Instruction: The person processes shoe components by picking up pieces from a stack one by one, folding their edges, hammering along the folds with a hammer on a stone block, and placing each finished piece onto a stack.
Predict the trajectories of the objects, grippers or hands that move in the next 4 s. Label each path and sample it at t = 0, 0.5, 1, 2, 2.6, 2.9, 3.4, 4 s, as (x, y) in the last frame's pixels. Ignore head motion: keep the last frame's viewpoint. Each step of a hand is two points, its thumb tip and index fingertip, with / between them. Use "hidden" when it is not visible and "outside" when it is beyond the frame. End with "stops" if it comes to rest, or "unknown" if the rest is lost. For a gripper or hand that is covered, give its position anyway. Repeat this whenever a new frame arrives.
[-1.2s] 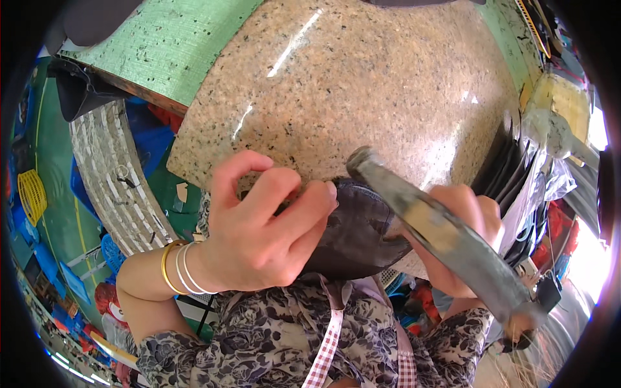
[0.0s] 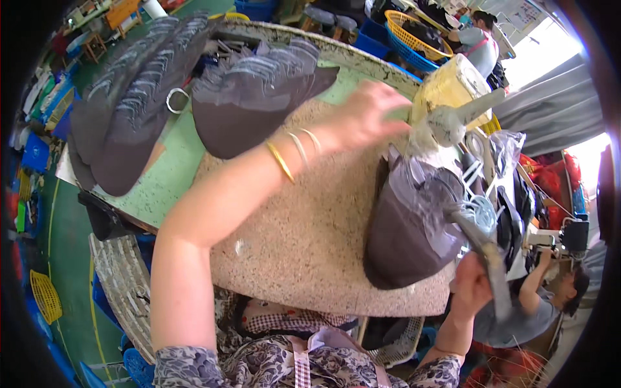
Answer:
metal hammer: (482, 254) (433, 240) (435, 233) (258, 130) (353, 297) (338, 314) (322, 314) (335, 313)
dark brown shoe upper piece: (243, 114) (245, 121) (228, 172) (42, 118) (284, 285) (259, 294) (251, 300) (262, 311)
stack of dark brown shoe uppers: (257, 95) (259, 98) (245, 134) (220, 136) (224, 171) stops
left hand: (398, 127)/(397, 102) (259, 65)/(237, 61) (230, 90)/(212, 77) unknown
right hand: (465, 260)/(472, 252) (416, 233)/(423, 232) (407, 230)/(414, 224) (248, 145)/(259, 145) (335, 295)/(333, 284) (326, 318)/(325, 301) (312, 319)/(314, 300) (317, 315)/(321, 300)

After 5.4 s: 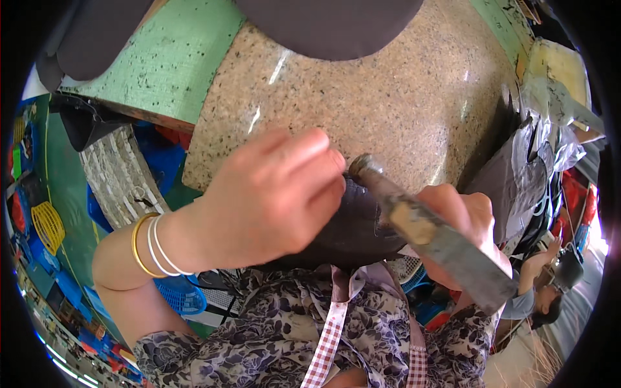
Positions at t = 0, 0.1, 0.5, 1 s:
metal hammer: (432, 233) (423, 237) (426, 227) (415, 229)
dark brown shoe upper piece: (340, 233) (327, 230) stops
left hand: (326, 188)/(335, 177) (319, 185)/(325, 173) (303, 201)/(314, 183) (297, 206)/(297, 177)
right hand: (398, 225)/(411, 217) (394, 227)/(406, 218) (383, 232)/(399, 214) (377, 234)/(394, 216)

